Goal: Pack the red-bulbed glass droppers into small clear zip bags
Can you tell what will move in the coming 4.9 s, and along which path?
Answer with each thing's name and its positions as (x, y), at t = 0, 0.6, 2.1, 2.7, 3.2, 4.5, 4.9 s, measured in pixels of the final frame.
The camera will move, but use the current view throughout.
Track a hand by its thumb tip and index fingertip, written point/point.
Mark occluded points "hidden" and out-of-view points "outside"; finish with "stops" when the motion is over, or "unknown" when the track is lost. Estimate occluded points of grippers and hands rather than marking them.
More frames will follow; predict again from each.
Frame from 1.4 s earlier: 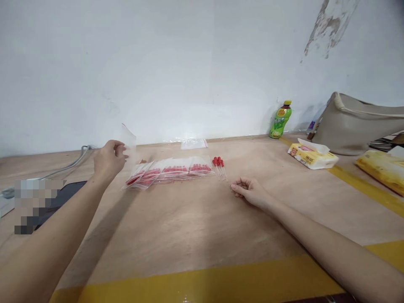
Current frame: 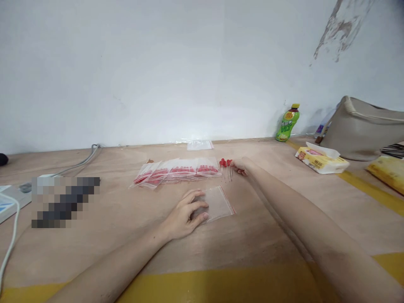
red-bulbed glass dropper: (231, 167) (244, 168) (233, 194) (223, 204) (218, 213) stops
red-bulbed glass dropper: (229, 168) (229, 168) (229, 168) (229, 168) (229, 168) (246, 178) (237, 189)
left hand: (207, 215)/(211, 207) (207, 217)/(213, 204) (208, 216)/(214, 200) (207, 217)/(214, 198) (205, 223)/(211, 203) (204, 221)/(201, 219) (204, 223)/(210, 208)
right hand: (228, 163)/(232, 164) (242, 164)/(245, 167) (240, 188)/(243, 187) (232, 205)/(235, 200) (232, 200)/(232, 212) (246, 172)/(252, 165) (244, 180)/(246, 182)

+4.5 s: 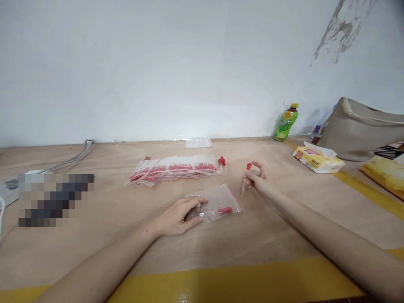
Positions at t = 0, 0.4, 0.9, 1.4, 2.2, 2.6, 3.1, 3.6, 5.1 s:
red-bulbed glass dropper: (246, 177) (236, 188) (223, 204) (218, 204) stops
red-bulbed glass dropper: (225, 166) (225, 166) (225, 166) (225, 166) (233, 164) (243, 180) (250, 177) (227, 193) (216, 203)
left hand: (202, 219)/(199, 217) (203, 221)/(208, 206) (202, 221)/(210, 200) (203, 221)/(207, 207) (203, 222)/(206, 209) (202, 222)/(206, 208) (202, 222)/(204, 210) (202, 222)/(208, 200) (202, 223)/(206, 206)
right hand: (245, 170)/(251, 164) (243, 179)/(245, 181) (236, 202)/(230, 202) (234, 183)/(235, 185) (232, 165)/(235, 157) (240, 179)/(246, 167) (248, 175)/(254, 169) (236, 189)/(232, 188) (231, 157)/(232, 160)

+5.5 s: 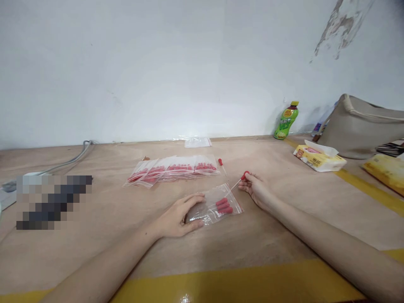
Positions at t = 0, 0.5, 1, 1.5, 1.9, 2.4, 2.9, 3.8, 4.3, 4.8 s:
red-bulbed glass dropper: (239, 182) (227, 195) (222, 197) (215, 199) (216, 203) (219, 205) (219, 205) hidden hidden hidden
red-bulbed glass dropper: (223, 167) (223, 167) (223, 167) (223, 167) (229, 171) (245, 182) (233, 192) (221, 199) (216, 199) hidden
right hand: (244, 174)/(246, 177) (232, 193)/(235, 191) (231, 194)/(230, 193) (225, 170)/(229, 165) (227, 171)/(228, 157) (244, 178)/(251, 174) (241, 185)/(242, 184) (228, 194)/(227, 193) (233, 192)/(223, 193) (226, 196)/(227, 193)

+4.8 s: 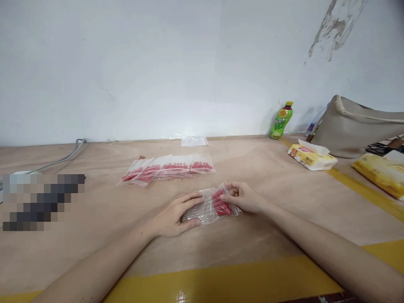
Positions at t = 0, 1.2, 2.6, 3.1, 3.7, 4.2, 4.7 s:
small clear zip bag: (214, 205) (214, 166) (209, 166) (209, 165) (213, 165) (218, 166) (230, 163)
clear zip bag of droppers: (201, 163) (189, 163) (184, 162) stops
left hand: (199, 223)/(206, 200) (192, 172)/(194, 165) (214, 176)/(216, 175) (215, 176)/(214, 177) (210, 172)/(208, 174) (209, 173)/(206, 174) (191, 173)/(190, 164)
right hand: (221, 195)/(222, 192) (218, 172)/(217, 170) (221, 173)/(220, 177) (219, 176)/(216, 177) (229, 172)/(227, 173) (232, 173)/(233, 175) (226, 180)/(222, 169)

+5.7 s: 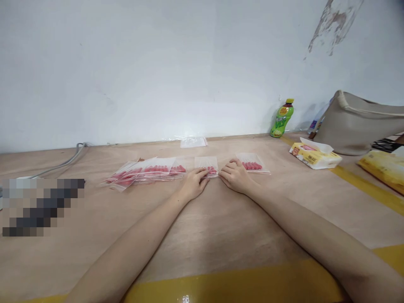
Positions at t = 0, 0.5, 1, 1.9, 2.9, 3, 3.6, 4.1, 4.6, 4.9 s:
clear zip bag of droppers: (206, 167) (206, 167) (206, 167) (236, 162) (243, 162) (243, 162) (243, 162) (243, 162) (243, 162) hidden
clear zip bag of droppers: (180, 166) (180, 166) (180, 166) (177, 168) (200, 169) (199, 169) (198, 170) (201, 170) (207, 168) (239, 164)
left hand: (208, 178)/(210, 172) (215, 175)/(216, 177) (208, 176)/(208, 177) (180, 176)/(182, 172) (203, 182)/(206, 173) (205, 180)/(208, 174) (207, 177)/(209, 178) (192, 179)/(195, 179) (189, 180)/(191, 169) (169, 179)/(170, 169)
right hand: (220, 174)/(220, 176) (218, 175)/(218, 175) (221, 176)/(217, 177) (252, 161)/(248, 159) (215, 177)/(213, 178) (215, 177)/(213, 178) (213, 177)/(208, 179) (217, 177)/(213, 179) (224, 171)/(221, 175) (253, 169)/(249, 169)

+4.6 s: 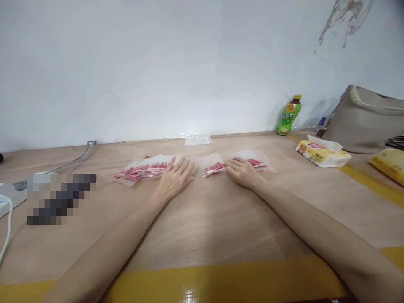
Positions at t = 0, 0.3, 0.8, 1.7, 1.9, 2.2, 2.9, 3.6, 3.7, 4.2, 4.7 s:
clear zip bag of droppers: (211, 165) (243, 161) (245, 160) (245, 160) (245, 160) (245, 160) (245, 160) hidden hidden hidden hidden
clear zip bag of droppers: (163, 164) (166, 165) (193, 166) (201, 168) (201, 168) (201, 168) (201, 170) (242, 163) stops
clear zip bag of droppers: hidden hidden (168, 166) (168, 166) (168, 166) (168, 166) (168, 166) (171, 166) (177, 166) (201, 169) (202, 169)
left hand: (193, 176)/(195, 166) (174, 175)/(175, 166) (200, 174)/(203, 171) (199, 181)/(201, 175) (206, 181)/(210, 177) (210, 178)/(211, 180) (188, 178)/(190, 181) (176, 174)/(178, 170) (183, 174)/(186, 169) (204, 183)/(206, 173) (205, 183)/(207, 173)
right hand: (228, 168)/(225, 172) (258, 166)/(253, 166) (219, 178)/(216, 175) (216, 177)/(217, 180) (215, 177)/(215, 180) (214, 178)/(211, 180) (220, 177)/(215, 181) (265, 168)/(259, 167) (258, 172)/(256, 166) (214, 179)/(214, 180) (216, 177)/(217, 180)

